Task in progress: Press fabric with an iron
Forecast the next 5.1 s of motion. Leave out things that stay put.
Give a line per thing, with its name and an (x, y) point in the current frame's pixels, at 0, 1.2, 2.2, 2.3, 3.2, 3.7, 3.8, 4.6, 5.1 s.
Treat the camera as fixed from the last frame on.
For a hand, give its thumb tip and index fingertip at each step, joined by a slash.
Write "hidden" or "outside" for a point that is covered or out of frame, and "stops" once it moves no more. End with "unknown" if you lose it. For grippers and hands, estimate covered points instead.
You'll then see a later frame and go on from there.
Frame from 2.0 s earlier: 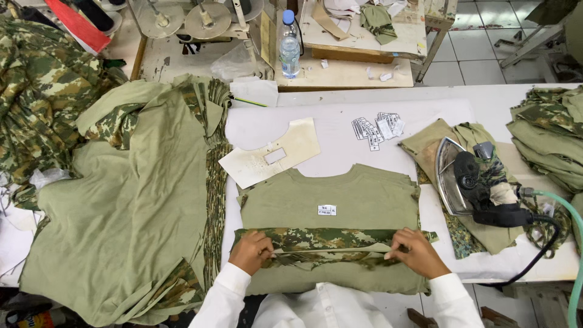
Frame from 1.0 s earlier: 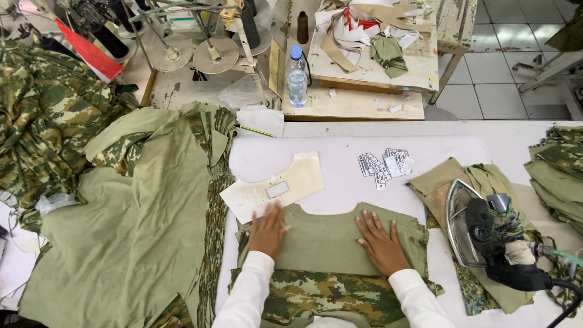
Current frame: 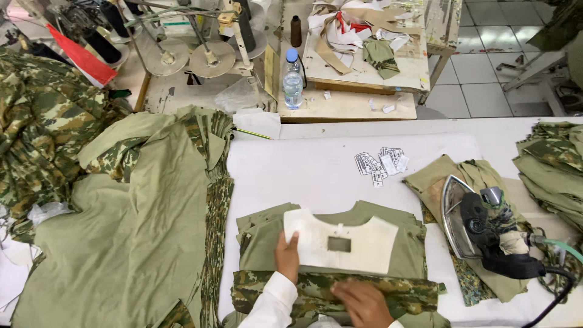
steam iron with green hose: (478, 223) (478, 223) (478, 223) (478, 223) (478, 223) (476, 223) (474, 220) (352, 250) (334, 244)
cream cardboard neckline template: (339, 243) (325, 248) stops
small white printed label: hidden hidden (378, 178) (377, 178) (324, 250) stops
left hand: (296, 233)/(290, 226) (304, 255)/(292, 229) (307, 260)/(300, 233) (305, 260)/(302, 237) (306, 263)/(316, 247) (305, 262)/(316, 247) (306, 262)/(317, 247) (305, 261)/(316, 246) (278, 243)/(263, 229)
right hand: (342, 298)/(333, 289) (344, 255)/(359, 229) (375, 183)/(388, 183) (377, 184)/(382, 185) (329, 250)/(332, 246) (483, 213)/(506, 208) (479, 215)/(499, 206) (340, 247)/(352, 229) (323, 232)/(339, 223)

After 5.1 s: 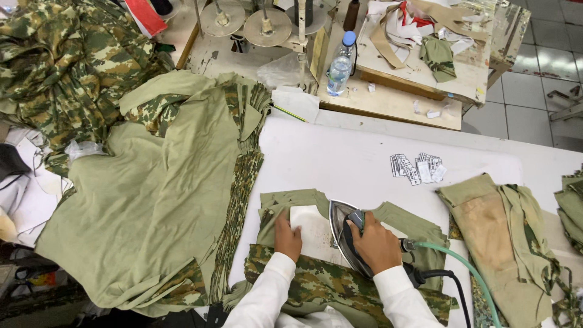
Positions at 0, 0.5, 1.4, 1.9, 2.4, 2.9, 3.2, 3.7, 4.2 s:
steam iron with green hose: (359, 239) (359, 244) (509, 250) (514, 252) stops
cream cardboard neckline template: (321, 232) (321, 236) (264, 184) (264, 184) (264, 184) (264, 184) (264, 184) (266, 182) (281, 172)
olive green shirt panel: hidden hidden hidden (340, 305) (347, 301) (356, 252) (354, 239) stops
left hand: (299, 226)/(286, 209) (295, 226)/(284, 210) (277, 247)/(273, 234) (289, 285)/(301, 287) (302, 291)/(300, 286) (305, 237)/(304, 236) (314, 204)/(316, 201) (264, 200)/(258, 181) (258, 187)/(255, 172)
right hand: (351, 224)/(367, 219) (350, 232)/(368, 230) (522, 246)/(540, 240) outside/(382, 315) (398, 319)/(396, 319) (411, 235)/(410, 233) (394, 225)/(397, 218) (388, 236)/(403, 216) (334, 306)/(319, 293)

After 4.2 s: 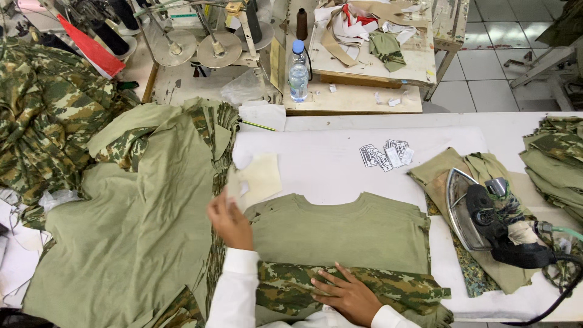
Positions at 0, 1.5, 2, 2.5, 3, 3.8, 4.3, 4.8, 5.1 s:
cream cardboard neckline template: (251, 184) (329, 239) stops
small white printed label: hidden hidden hidden hidden hidden (385, 168) (384, 171) (331, 244) (329, 244)
left hand: (229, 202)/(226, 189) (309, 250)/(305, 228) (308, 252)/(305, 233) (308, 253)/(305, 235) (312, 255)/(310, 234) (316, 258)/(313, 237) (314, 261)/(314, 237) (314, 261)/(321, 240) (314, 261)/(320, 243)
right hand: (328, 305)/(311, 296) (359, 246)/(368, 223) (357, 250)/(368, 228) (359, 250)/(369, 228) (359, 250)/(368, 228) (387, 176)/(389, 173) (383, 175)/(385, 172) (332, 245)/(336, 237) (364, 222)/(371, 215)

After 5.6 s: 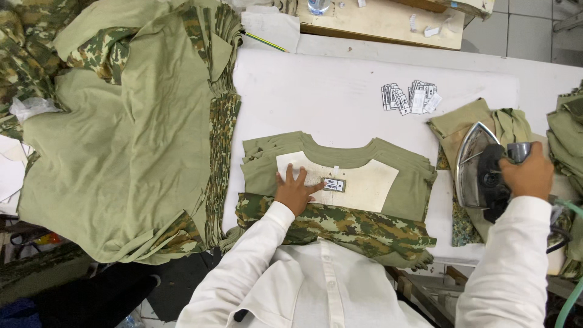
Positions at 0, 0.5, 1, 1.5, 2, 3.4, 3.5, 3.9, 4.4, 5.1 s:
steam iron with green hose: (489, 173) (360, 182) (357, 189) (340, 176) (343, 185) (490, 169) stops
cream cardboard neckline template: (334, 185) (334, 185) (334, 185) (334, 185) (314, 182) (222, 120) stops
olive green shirt panel: hidden hidden hidden hidden hidden hidden hidden (330, 243) (344, 196) (347, 176)
left hand: (314, 198)/(325, 180) (313, 200)/(320, 185) (313, 199)/(319, 179) (292, 176)/(275, 158) (294, 174)/(273, 155) (288, 235)/(296, 229) (283, 231)/(288, 227) (288, 234)/(287, 226) (282, 192)/(294, 180) (335, 195)/(346, 182)
right hand: (503, 160)/(526, 155) (361, 182)/(365, 162) (351, 182)/(361, 172) (333, 162)/(347, 154) (339, 172)/(353, 165) (368, 255)/(372, 247) (376, 252)/(378, 251) (380, 249)/(380, 251) (402, 189)/(407, 190) (380, 194)/(375, 176)

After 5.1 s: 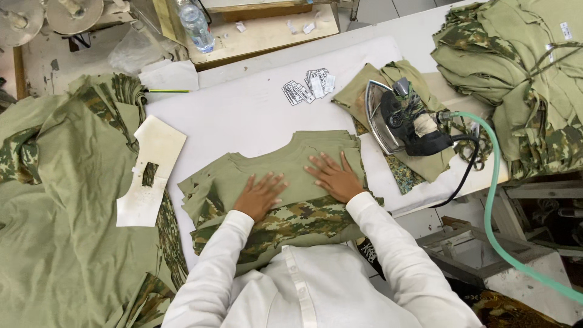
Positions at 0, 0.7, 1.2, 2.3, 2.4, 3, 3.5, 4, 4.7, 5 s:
cream cardboard neckline template: (150, 174) (156, 162) (285, 144) (275, 184) (275, 184) (272, 187) stops
left hand: (281, 198)/(287, 182) (137, 201)/(114, 215) (238, 162)/(233, 150) (263, 202)/(252, 184) (263, 202)/(252, 184) (261, 204)/(252, 186) (260, 203)/(252, 186) (264, 200)/(256, 181) stops
right hand: (314, 179)/(304, 166) (311, 233)/(298, 219) (323, 217)/(315, 212) (293, 186)/(301, 163) (292, 185)/(301, 163) (292, 184)/(299, 161) (292, 184)/(299, 161) (292, 184)/(300, 162) (294, 185)/(302, 164) (311, 103)/(316, 97)

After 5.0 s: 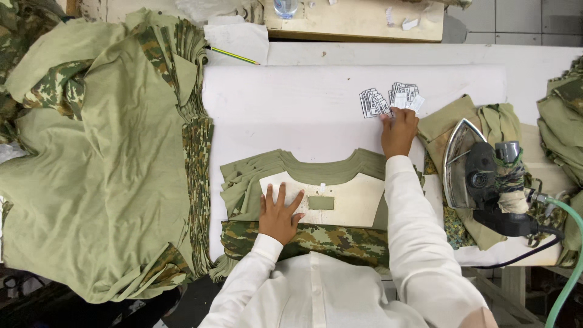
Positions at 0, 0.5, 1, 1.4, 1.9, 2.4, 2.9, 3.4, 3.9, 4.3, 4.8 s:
steam iron with green hose: (478, 173) (478, 173) (478, 173) (478, 173) (442, 181) (351, 206) (331, 200) (332, 215) (335, 217) (451, 191) (483, 181)
cream cardboard neckline template: (322, 202) (322, 202) (322, 202) (322, 202) (322, 202) (322, 202) (322, 202) (322, 202) (302, 212) (223, 155) (223, 152)
small white printed label: (383, 109) (372, 128) (320, 204) stops
left hand: (304, 214)/(302, 191) (303, 218)/(302, 191) (304, 220)/(312, 198) (301, 217)/(312, 200) (302, 217)/(313, 201) (303, 219)/(312, 200) (302, 213)/(291, 190) (282, 199)/(265, 184) (281, 213)/(255, 187) (192, 184)/(151, 189) (278, 260)/(286, 251)
right hand: (383, 116)/(392, 111) (381, 132)/(376, 127) (323, 201)/(331, 194) (442, 172)/(466, 162) (455, 185)/(466, 162) (342, 210)/(356, 184) (320, 191)/(340, 179) (325, 207)/(344, 197) (329, 205)/(349, 195) (463, 187)/(478, 173) (414, 203)/(432, 191)

